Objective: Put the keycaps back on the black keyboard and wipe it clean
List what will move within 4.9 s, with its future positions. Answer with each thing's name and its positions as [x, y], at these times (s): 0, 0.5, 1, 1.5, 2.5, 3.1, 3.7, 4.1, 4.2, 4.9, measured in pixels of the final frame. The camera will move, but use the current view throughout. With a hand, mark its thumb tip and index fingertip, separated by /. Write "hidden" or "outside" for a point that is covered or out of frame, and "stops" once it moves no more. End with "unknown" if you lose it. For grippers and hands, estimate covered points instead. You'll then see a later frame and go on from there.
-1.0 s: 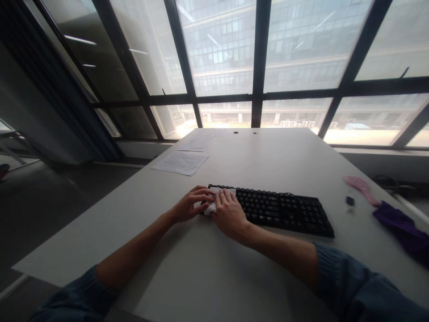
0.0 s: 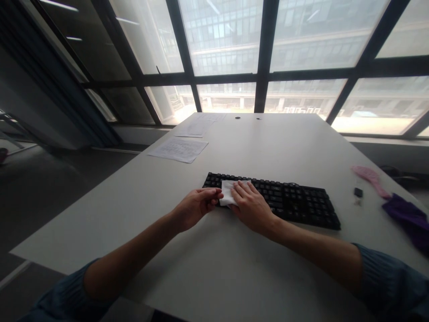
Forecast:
left hand: [217, 192]/[221, 191] [220, 196]/[220, 196] [222, 197]/[219, 201] [221, 198]/[218, 202] [217, 193]/[213, 197] [216, 192]/[218, 189] [218, 192]/[220, 184] [218, 193]/[219, 183] [219, 194]/[219, 183] [216, 193]/[216, 181]
right hand: [231, 204]/[230, 189] [231, 204]/[230, 189] [231, 204]/[230, 189] [231, 202]/[238, 184] [231, 203]/[235, 184] [230, 204]/[232, 187] stops

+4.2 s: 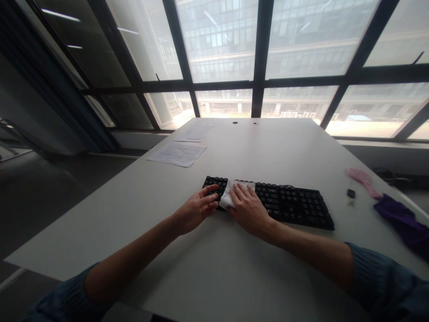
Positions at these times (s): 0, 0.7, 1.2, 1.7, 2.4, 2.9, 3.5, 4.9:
white cleaning wipe: [235, 194] [235, 194] [235, 194] [235, 194] [234, 195] [236, 194] [239, 195] [227, 197]
left hand: [217, 196]/[217, 187] [214, 196]/[215, 184] [218, 203]/[218, 185] [220, 204]/[220, 185] [204, 183]/[205, 177] [207, 189]/[208, 180] [206, 188]/[207, 178] [208, 184]/[207, 177]
right hand: [228, 207]/[230, 190] [228, 207]/[230, 190] [228, 207]/[229, 190] [228, 207]/[229, 190] [227, 209]/[228, 191] [227, 209]/[230, 189] [226, 210]/[235, 185] [219, 215]/[218, 195]

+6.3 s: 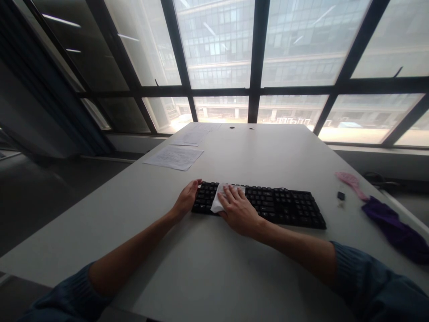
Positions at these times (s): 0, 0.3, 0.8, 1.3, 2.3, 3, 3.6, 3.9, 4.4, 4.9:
white cleaning wipe: [227, 198] [231, 196] [226, 197] [229, 197] [227, 199] [231, 195] [226, 195] [243, 194] [232, 197] [222, 198]
left hand: [198, 180]/[203, 181] [199, 180]/[202, 181] [213, 198]/[216, 189] [220, 219]/[223, 208] [213, 203]/[219, 198] [200, 190]/[204, 188] [199, 188]/[203, 186] [199, 188]/[203, 185] stops
right hand: [219, 211]/[219, 193] [218, 209]/[228, 188] [217, 212]/[221, 191] [218, 215]/[222, 191] [219, 210]/[222, 190] [222, 199]/[230, 184] [218, 200]/[226, 184] [237, 199]/[244, 185] [225, 208]/[229, 188] [219, 211]/[220, 191]

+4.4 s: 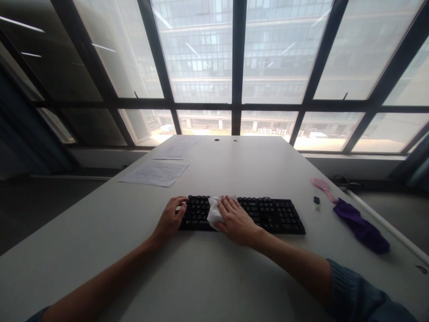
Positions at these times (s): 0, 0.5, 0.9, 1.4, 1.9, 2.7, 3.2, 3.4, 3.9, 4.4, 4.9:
white cleaning wipe: [221, 211] [211, 213] [223, 212] [218, 212] [219, 212] [222, 212] stops
left hand: [186, 203]/[189, 200] [184, 203]/[187, 200] [182, 202]/[185, 199] [208, 223]/[215, 210] [209, 227]/[217, 216] [212, 222]/[225, 218] [216, 222]/[225, 211] [214, 222]/[225, 211] [211, 222]/[224, 211] [214, 224]/[224, 214] [215, 225]/[225, 213]
right hand: [214, 223]/[217, 202] [208, 228]/[208, 207] [218, 226]/[223, 206] [211, 231]/[213, 208] [217, 225]/[219, 205] [223, 222]/[218, 210] [224, 222]/[222, 206] stops

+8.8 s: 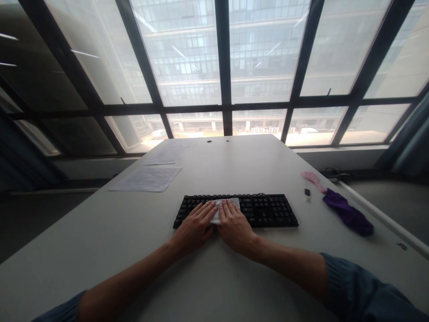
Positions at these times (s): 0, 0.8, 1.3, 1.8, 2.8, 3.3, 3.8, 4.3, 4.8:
left hand: [209, 224]/[220, 207] [209, 225]/[221, 210] [210, 225]/[220, 207] [212, 224]/[222, 213] [210, 224]/[222, 213] [210, 224]/[219, 205] [215, 226]/[222, 209] [217, 227]/[223, 214] [219, 230]/[226, 217]
right hand: [219, 223]/[219, 204] [221, 221]/[217, 207] [218, 223]/[219, 203] [220, 221]/[217, 208] [220, 220]/[217, 210] [219, 221]/[221, 204] [226, 220]/[221, 208] [230, 223]/[230, 204] [229, 222]/[222, 208]

